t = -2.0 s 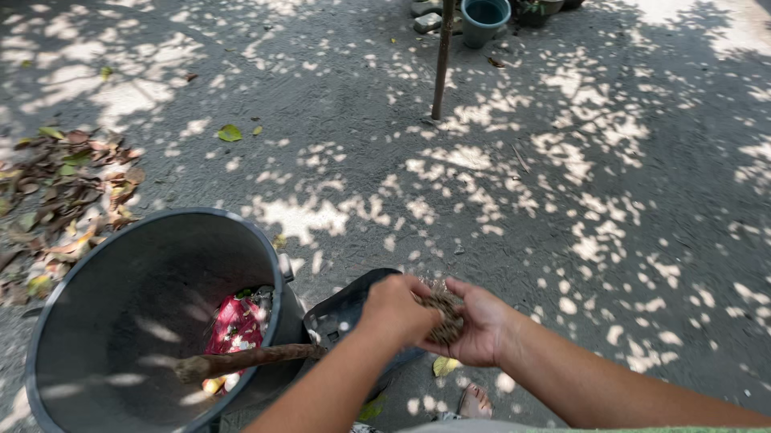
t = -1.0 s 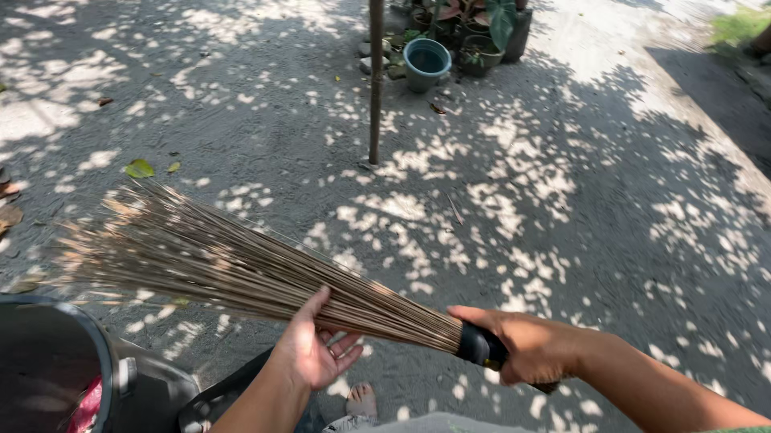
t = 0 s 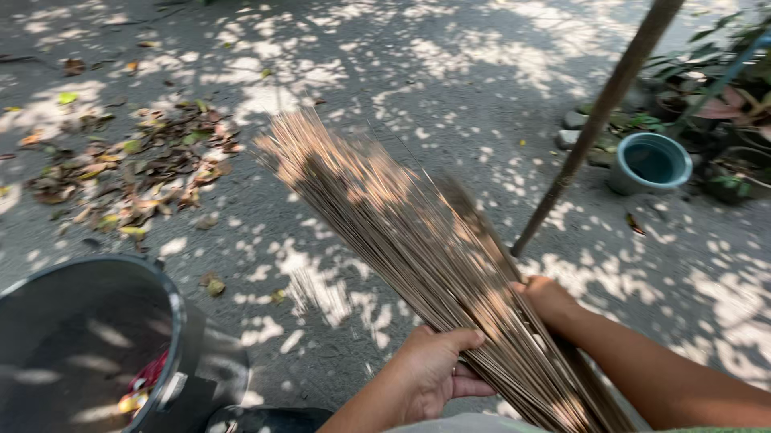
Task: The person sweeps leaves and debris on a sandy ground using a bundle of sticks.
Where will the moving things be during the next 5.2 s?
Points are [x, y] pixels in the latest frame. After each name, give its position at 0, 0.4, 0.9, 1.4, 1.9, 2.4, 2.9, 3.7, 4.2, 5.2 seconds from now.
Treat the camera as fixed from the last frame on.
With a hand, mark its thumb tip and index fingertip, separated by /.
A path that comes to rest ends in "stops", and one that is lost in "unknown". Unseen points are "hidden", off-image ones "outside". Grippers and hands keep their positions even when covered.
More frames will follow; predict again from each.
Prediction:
stick broom with black band: [440, 277] [395, 229] [302, 149] [336, 88] [320, 75] [241, 40] [324, 6] outside [504, 6] outside
broad bright green leaf: [314, 168] [314, 168] [314, 168] [314, 168] [314, 168] [168, 85] outside stops
left hand: [476, 333]/[479, 345] [407, 261]/[414, 274] [291, 154]/[302, 155] [303, 93]/[301, 106] [262, 71]/[266, 86] [227, 50]/[234, 68] [325, 9]/[329, 16] [436, 0]/[438, 2] outside/[490, 14] outside
right hand: [508, 283]/[518, 297] [470, 205]/[478, 231] [377, 154]/[381, 175] [353, 90]/[356, 103] [319, 68]/[311, 70] [257, 33]/[251, 49] outside/[320, 11] outside [505, 13]/[491, 17] outside

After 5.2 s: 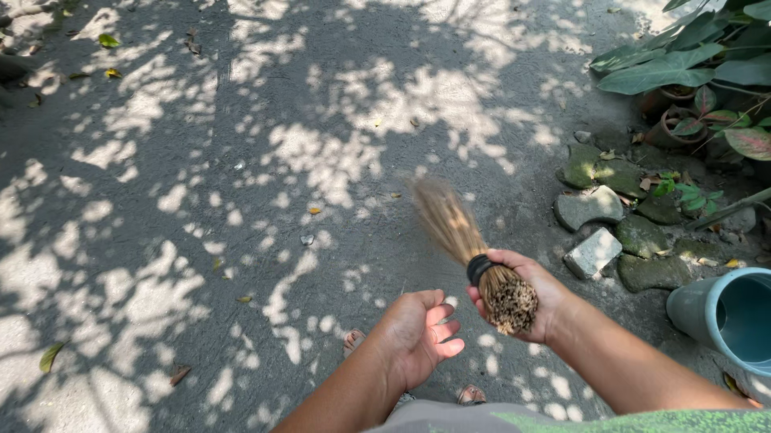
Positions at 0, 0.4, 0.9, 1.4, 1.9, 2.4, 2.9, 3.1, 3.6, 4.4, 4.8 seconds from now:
stick broom with black band: [472, 255] [367, 224] [347, 144] [317, 140] [406, 55] [291, 157] [359, 76] [337, 128] [303, 120] [65, 349] [137, 219]
left hand: [441, 291]/[454, 299] [284, 263]/[300, 275] [303, 183]/[325, 205] [294, 111]/[307, 136] [269, 106]/[283, 126] [250, 143]/[266, 161] [239, 164]/[255, 181] [247, 144]/[264, 161] [230, 147]/[249, 165] [11, 403]/[62, 390] outside/[25, 383]
right hand: [492, 252]/[479, 272] [363, 225]/[369, 246] [366, 138]/[369, 164] [327, 133]/[335, 150] [407, 58]/[412, 73] [304, 147]/[314, 163] [360, 81]/[374, 91] [346, 130]/[362, 141] [324, 113]/[337, 126] [63, 320]/[103, 331] [128, 230]/[155, 236]

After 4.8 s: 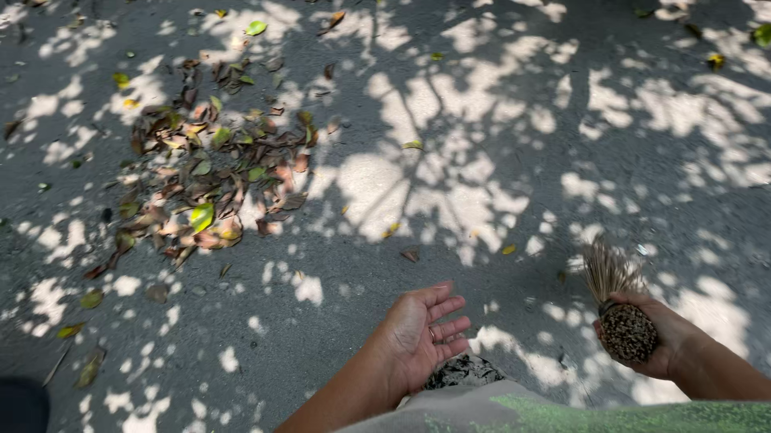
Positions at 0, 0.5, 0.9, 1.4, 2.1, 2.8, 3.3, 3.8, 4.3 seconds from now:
stick broom with black band: [618, 297] [422, 227] [441, 223] [181, 193] [174, 164] [208, 109] [332, 63] [242, 43] outside
left hand: [442, 289]/[446, 290] [397, 239]/[404, 247] [289, 208]/[311, 217] [162, 197]/[193, 207] [141, 190]/[173, 203] [154, 115]/[177, 131] [208, 44]/[231, 65] [187, 16]/[205, 38] outside/[222, 4]
right hand: [603, 294]/[594, 309] [455, 227]/[445, 246] [428, 219]/[433, 238] [198, 189]/[202, 212] [191, 149]/[185, 173] [208, 94]/[214, 114] [333, 61]/[334, 78] [235, 42]/[244, 66] outside

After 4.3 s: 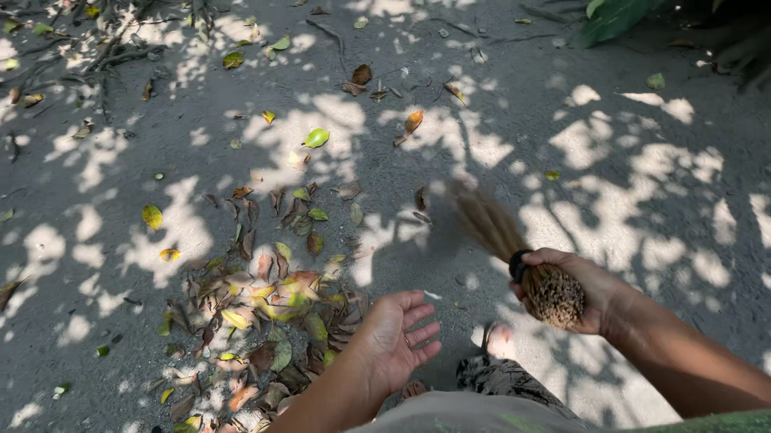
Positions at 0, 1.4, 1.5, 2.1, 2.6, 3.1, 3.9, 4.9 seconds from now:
stick broom with black band: [511, 250] [494, 82] [493, 58] [613, 39] outside [460, 20] [427, 7] [372, 18]
orange dry leaf: [413, 121] [413, 121] [413, 121] [413, 121] [414, 104] [415, 80] [326, 11] hidden
left hand: [414, 295]/[421, 297] [491, 39]/[489, 64] [491, 24]/[493, 49] outside/[514, 9] outside [413, 14]/[419, 33] [370, 11]/[377, 34] outside/[385, 25]
right hand: [528, 260]/[518, 271] [521, 78]/[511, 104] [531, 48]/[512, 77] [609, 32]/[602, 45] outside/[535, 10] [467, 20]/[469, 39] [424, 6]/[430, 23] outside/[397, 20]

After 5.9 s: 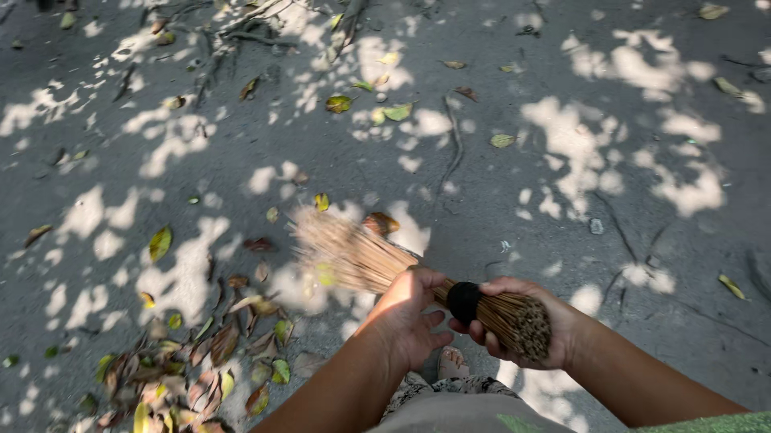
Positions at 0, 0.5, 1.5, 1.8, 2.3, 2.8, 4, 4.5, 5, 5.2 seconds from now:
stick broom with black band: [416, 280] [498, 194] [542, 33] outside outside outside outside outside outside outside
left hand: [443, 276]/[437, 283] [467, 171]/[453, 191] outside/[553, 28] outside/[542, 1] outside outside outside outside outside outside
right hand: [486, 284]/[462, 304] [501, 191]/[492, 208] [572, 24]/[553, 57] outside/[594, 9] outside outside outside outside outside outside

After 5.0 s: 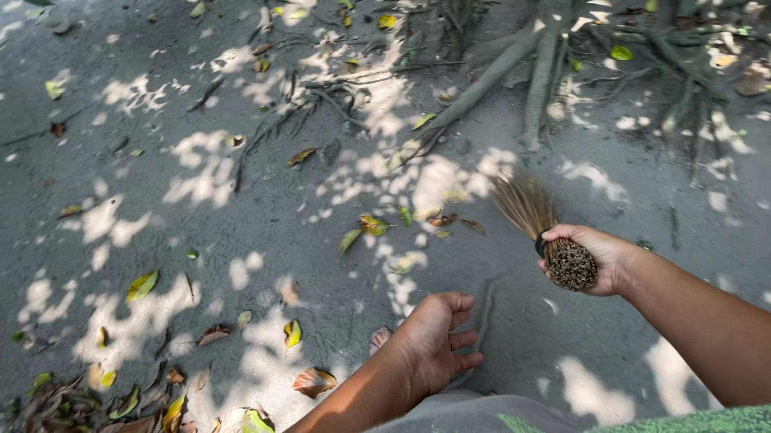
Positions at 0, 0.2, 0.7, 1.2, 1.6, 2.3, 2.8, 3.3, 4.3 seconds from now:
stick broom with black band: [542, 233] [423, 257] [442, 203] [331, 252] [402, 276] [332, 391] outside [106, 405] [43, 281]
broad brown dry leaf: [313, 382] [313, 382] [313, 382] [313, 382] [313, 382] [313, 382] outside outside outside
left hand: [467, 300]/[463, 304] [395, 275]/[385, 286] [380, 239]/[388, 247] [327, 262]/[332, 266] [371, 290]/[369, 303] [301, 398]/[323, 391] outside outside [62, 306]/[96, 306]
right hand: [542, 234]/[544, 242] [434, 266]/[438, 278] [454, 224]/[464, 218] [356, 262]/[368, 260] [408, 298]/[417, 304] [327, 383]/[333, 399] outside [96, 403]/[123, 413] [66, 264]/[78, 281]

